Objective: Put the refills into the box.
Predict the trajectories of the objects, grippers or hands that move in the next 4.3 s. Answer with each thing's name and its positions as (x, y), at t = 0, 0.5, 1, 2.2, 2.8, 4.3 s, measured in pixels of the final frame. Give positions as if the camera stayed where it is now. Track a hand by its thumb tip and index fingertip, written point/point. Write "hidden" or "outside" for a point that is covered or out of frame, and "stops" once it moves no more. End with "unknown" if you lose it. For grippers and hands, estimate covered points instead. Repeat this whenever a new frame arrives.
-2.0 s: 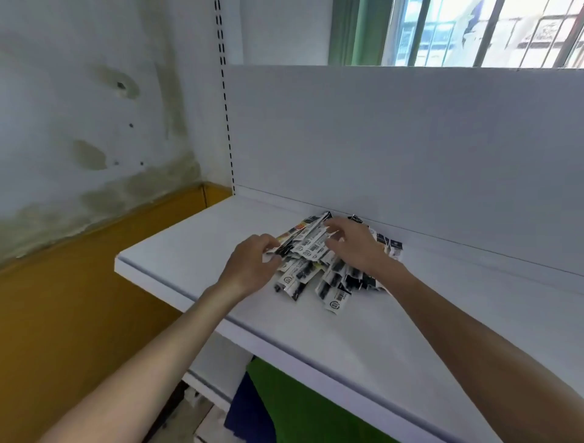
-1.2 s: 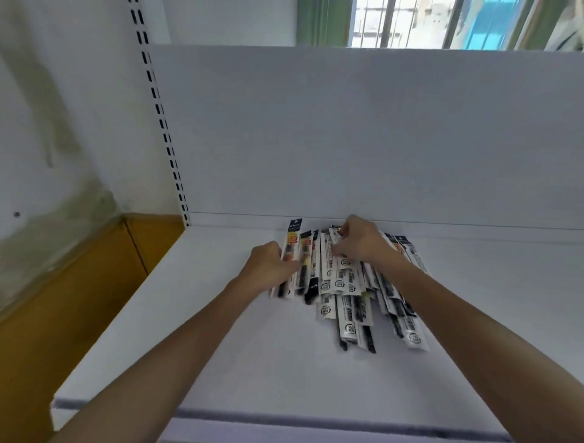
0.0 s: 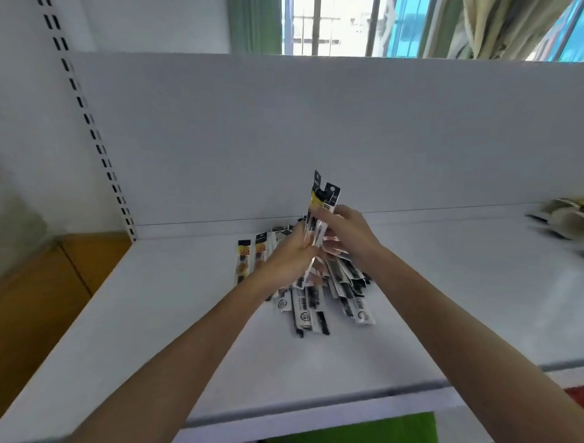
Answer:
yellow and white refill box: (570, 224) (570, 224) (570, 224) outside outside outside
bunch of packaged pen refills: (318, 224) (536, 249) outside outside outside outside
left hand: (317, 245)/(322, 226) (540, 259)/(545, 264) outside outside outside outside
right hand: (310, 208)/(313, 217) (576, 210)/(516, 233) outside outside outside outside

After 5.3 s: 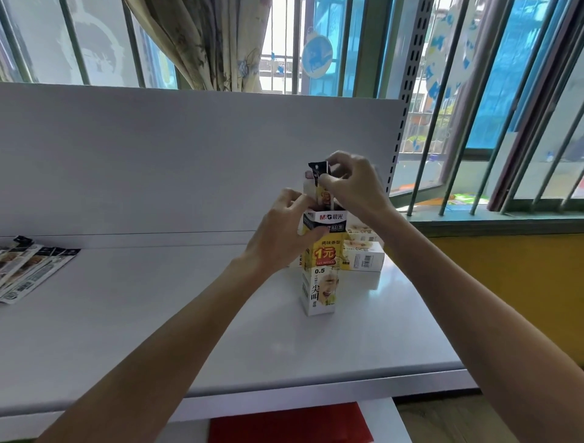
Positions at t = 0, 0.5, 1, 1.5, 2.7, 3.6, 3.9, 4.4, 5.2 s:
yellow and white refill box: (322, 261) (323, 262) (317, 255) (317, 256) hidden hidden hidden hidden (291, 280)
bunch of packaged pen refills: hidden hidden hidden hidden hidden outside outside outside (24, 287)
left hand: (326, 225)/(319, 205) (339, 275)/(320, 249) (334, 269)/(317, 261) (326, 314)/(310, 298) outside outside outside outside (14, 295)/(42, 278)
right hand: (317, 173)/(317, 168) (319, 199)/(319, 195) (315, 183)/(316, 192) (309, 259)/(300, 222) outside outside outside outside (5, 274)/(32, 266)

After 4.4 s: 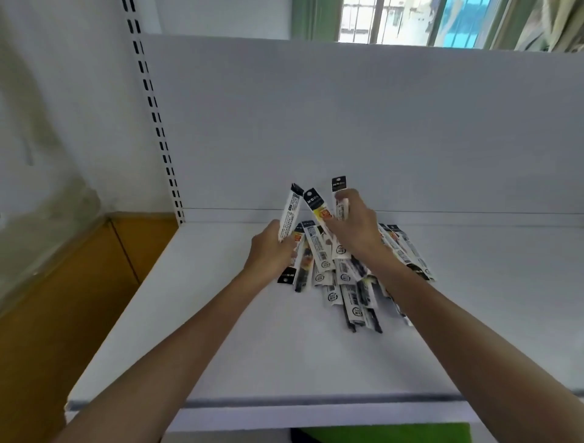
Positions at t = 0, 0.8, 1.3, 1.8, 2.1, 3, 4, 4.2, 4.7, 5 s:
bunch of packaged pen refills: (330, 225) (579, 273) outside outside outside outside outside outside outside outside
left hand: (291, 233)/(290, 226) outside/(575, 264) outside outside outside outside outside outside outside outside
right hand: (328, 215)/(334, 193) (562, 259)/(558, 251) outside outside outside outside outside outside outside outside

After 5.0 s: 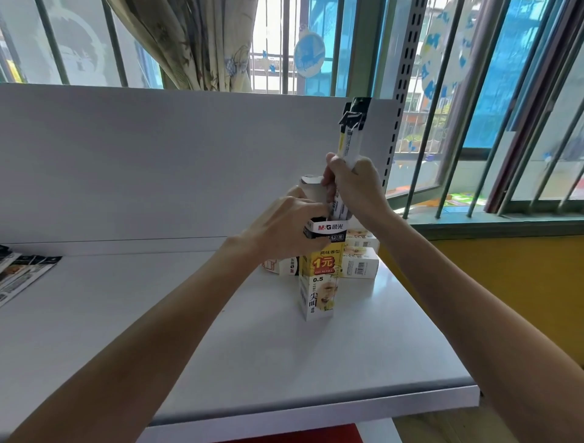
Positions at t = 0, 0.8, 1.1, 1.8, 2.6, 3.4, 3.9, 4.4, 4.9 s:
bunch of packaged pen refills: (347, 166) (367, 146) (358, 151) (385, 154) (364, 154) (370, 154) (342, 175) (374, 156) (373, 154)
left hand: (328, 236)/(325, 227) (327, 237)/(333, 220) (329, 237)/(325, 230) (328, 239)/(337, 224) (329, 233)/(328, 224) (326, 238)/(334, 222) (323, 237)/(324, 228) (322, 235)/(327, 220) (319, 231)/(307, 213)
right hand: (330, 153)/(322, 179) (356, 122)/(341, 154) (343, 132)/(329, 159) (377, 130)/(358, 157) (333, 156)/(343, 161) (346, 151)/(356, 176) (326, 159)/(343, 186) (368, 123)/(358, 146) (364, 128)/(355, 149)

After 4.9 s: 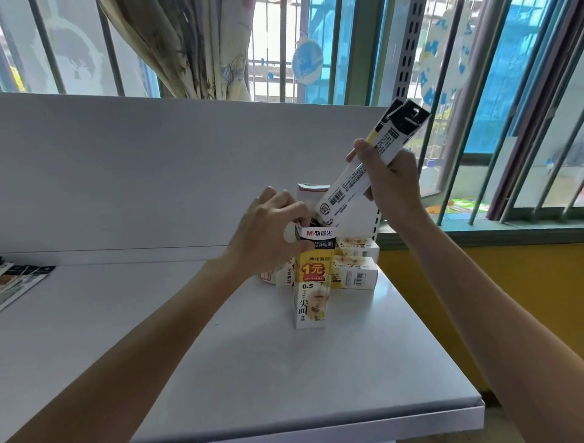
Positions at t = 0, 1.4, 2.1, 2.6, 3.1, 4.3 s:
yellow and white refill box: (314, 276) (314, 274) (316, 276) (314, 275) (315, 272) (308, 297)
bunch of packaged pen refills: (370, 164) (361, 168) (335, 178) (322, 208) (315, 216) hidden
left hand: (314, 243)/(303, 224) (315, 243)/(314, 225) (320, 247)/(319, 226) (316, 248)/(315, 216) (322, 261)/(294, 204) (263, 328)/(253, 318)
right hand: (360, 138)/(350, 160) (357, 155)/(351, 171) (322, 164)/(322, 177) (307, 220)/(301, 213) (316, 215)/(310, 201) (323, 307)/(308, 287)

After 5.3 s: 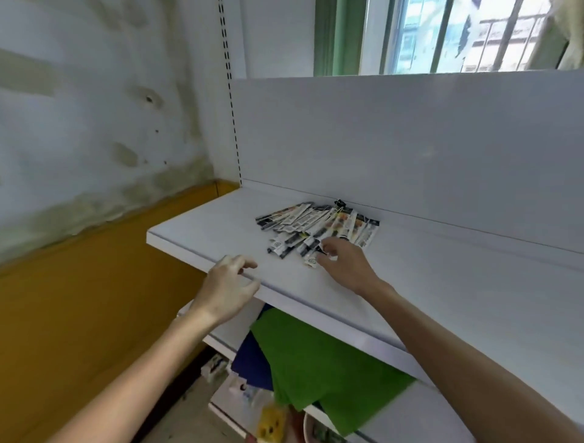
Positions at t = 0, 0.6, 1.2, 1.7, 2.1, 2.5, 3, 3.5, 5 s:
bunch of packaged pen refills: hidden hidden (279, 211) (263, 195) (243, 184) (266, 174) (390, 216) outside outside
left hand: (258, 275)/(258, 261) (260, 219)/(263, 215) (274, 217)/(276, 208) (260, 191)/(268, 195) (242, 187)/(249, 183) (260, 177)/(265, 175) (384, 229)/(400, 219) outside outside
right hand: (317, 254)/(321, 238) (297, 210)/(297, 197) (299, 205)/(306, 210) (270, 192)/(272, 203) (278, 215)/(270, 214) (266, 169)/(271, 171) (381, 203)/(378, 212) outside outside

